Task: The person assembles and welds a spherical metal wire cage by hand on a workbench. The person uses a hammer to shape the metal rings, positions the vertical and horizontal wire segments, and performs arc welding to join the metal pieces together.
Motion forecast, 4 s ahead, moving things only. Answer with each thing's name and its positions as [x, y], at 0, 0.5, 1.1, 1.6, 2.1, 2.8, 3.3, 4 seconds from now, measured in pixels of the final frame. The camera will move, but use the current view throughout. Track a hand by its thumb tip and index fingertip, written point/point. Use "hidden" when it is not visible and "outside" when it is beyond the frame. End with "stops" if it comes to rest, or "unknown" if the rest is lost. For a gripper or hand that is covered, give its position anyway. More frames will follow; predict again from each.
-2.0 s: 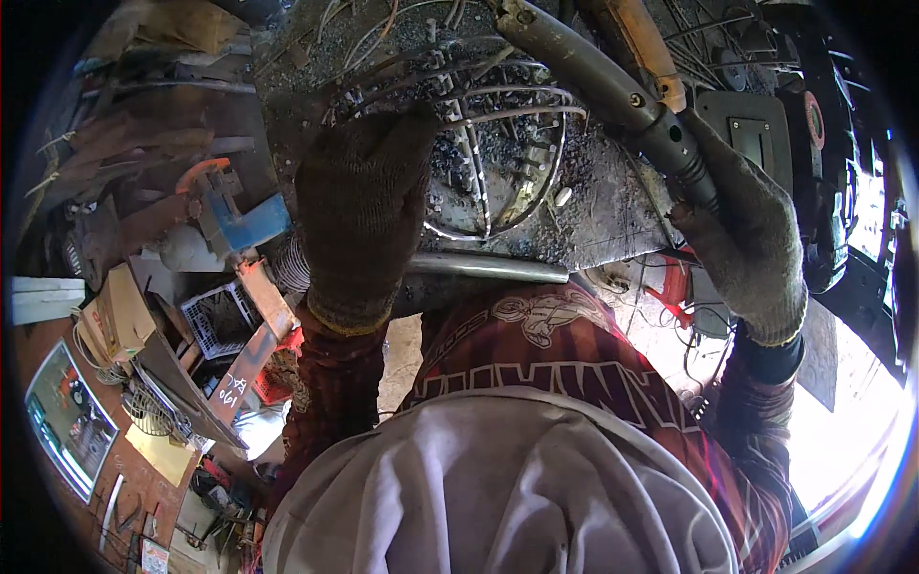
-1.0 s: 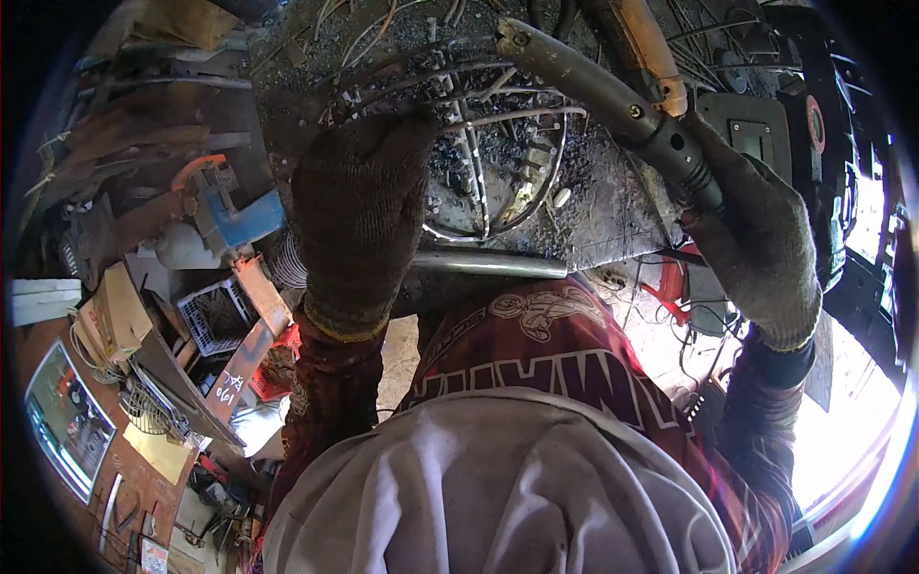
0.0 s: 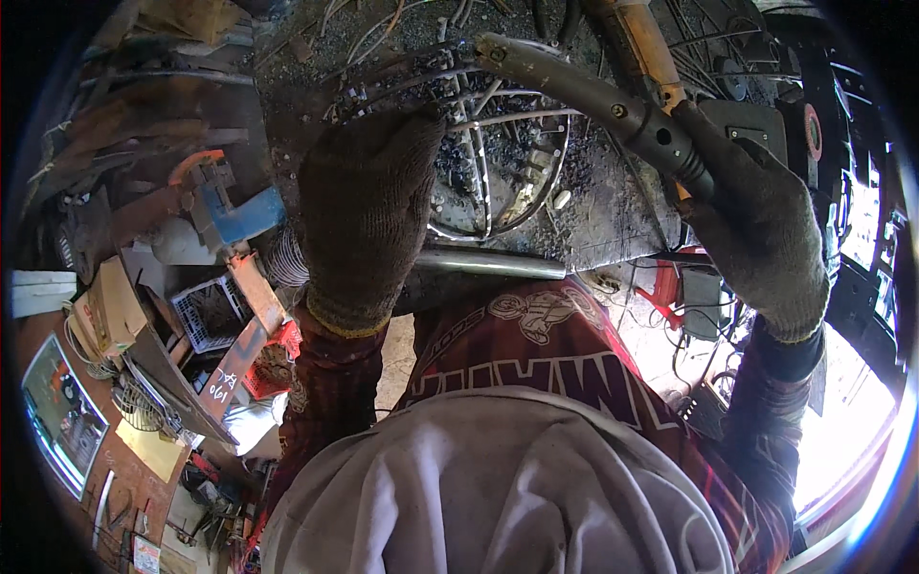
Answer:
welding electrode holder with rod: [609, 108] [603, 105] [638, 26] [599, 60] [598, 58] [598, 60] [598, 65] [616, 41]
right hand: [706, 212]/[691, 110] [705, 206]/[689, 105] [769, 140]/[712, 31] [759, 136]/[697, 40] [751, 145]/[692, 52] [746, 144]/[692, 54] [743, 145]/[688, 47] [754, 148]/[713, 45]

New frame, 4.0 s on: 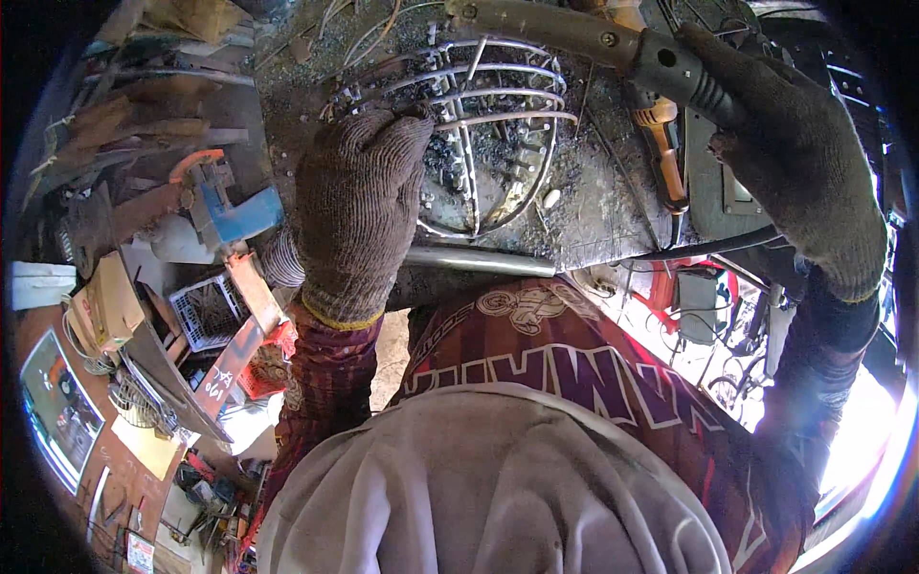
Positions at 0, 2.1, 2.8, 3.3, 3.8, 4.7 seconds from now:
welding electrode holder with rod: [603, 42] [556, 72] [559, 76] [560, 78] [561, 77] hidden
left hand: [413, 147]/[420, 123] [400, 149]/[405, 127] [394, 148]/[391, 124] [355, 157]/[333, 129] [371, 160]/[347, 131] [391, 139]/[381, 119]
right hand: [742, 144]/[698, 43] [704, 141]/[643, 48] [703, 157]/[650, 79] [688, 158]/[651, 84] [689, 162]/[670, 93] [678, 156]/[643, 76]

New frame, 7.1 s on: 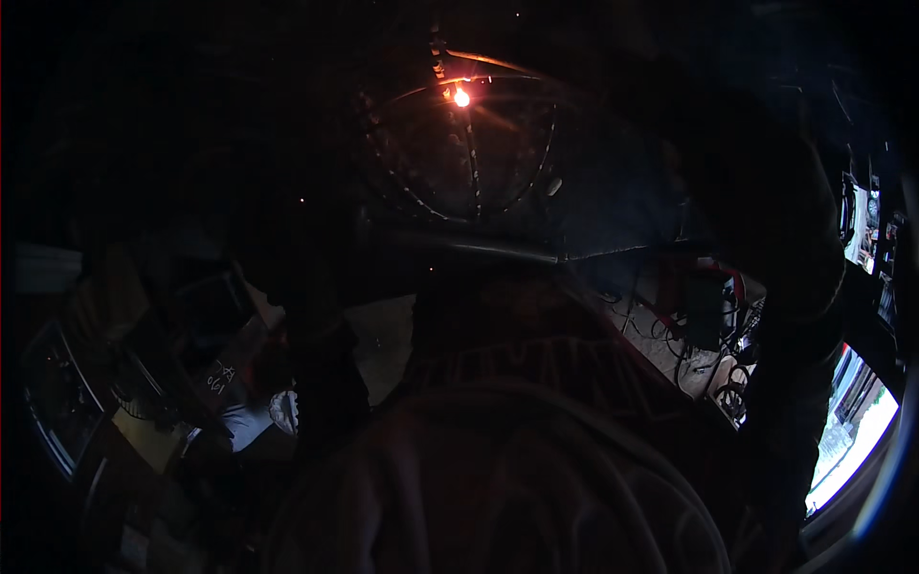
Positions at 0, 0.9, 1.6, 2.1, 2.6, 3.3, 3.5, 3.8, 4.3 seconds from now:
welding electrode holder with rod: hidden hidden [715, 89] [734, 173] [700, 209] [698, 217] [668, 180] [677, 181] [658, 288]
left hand: [288, 196]/[269, 187] [286, 204]/[262, 193] [249, 242]/[238, 222] [593, 369]/[608, 328] [648, 336]/[660, 312] [662, 326]/[653, 309] [645, 321]/[638, 301] [618, 337]/[614, 315] [441, 308]/[439, 289]
right hand: [681, 164]/[643, 88] [678, 175]/[662, 118] [722, 168]/[741, 111] [703, 256]/[683, 218] [685, 268]/[678, 216] [668, 269]/[660, 219] [648, 259]/[669, 188] [665, 248]/[702, 190] [617, 332]/[647, 279]

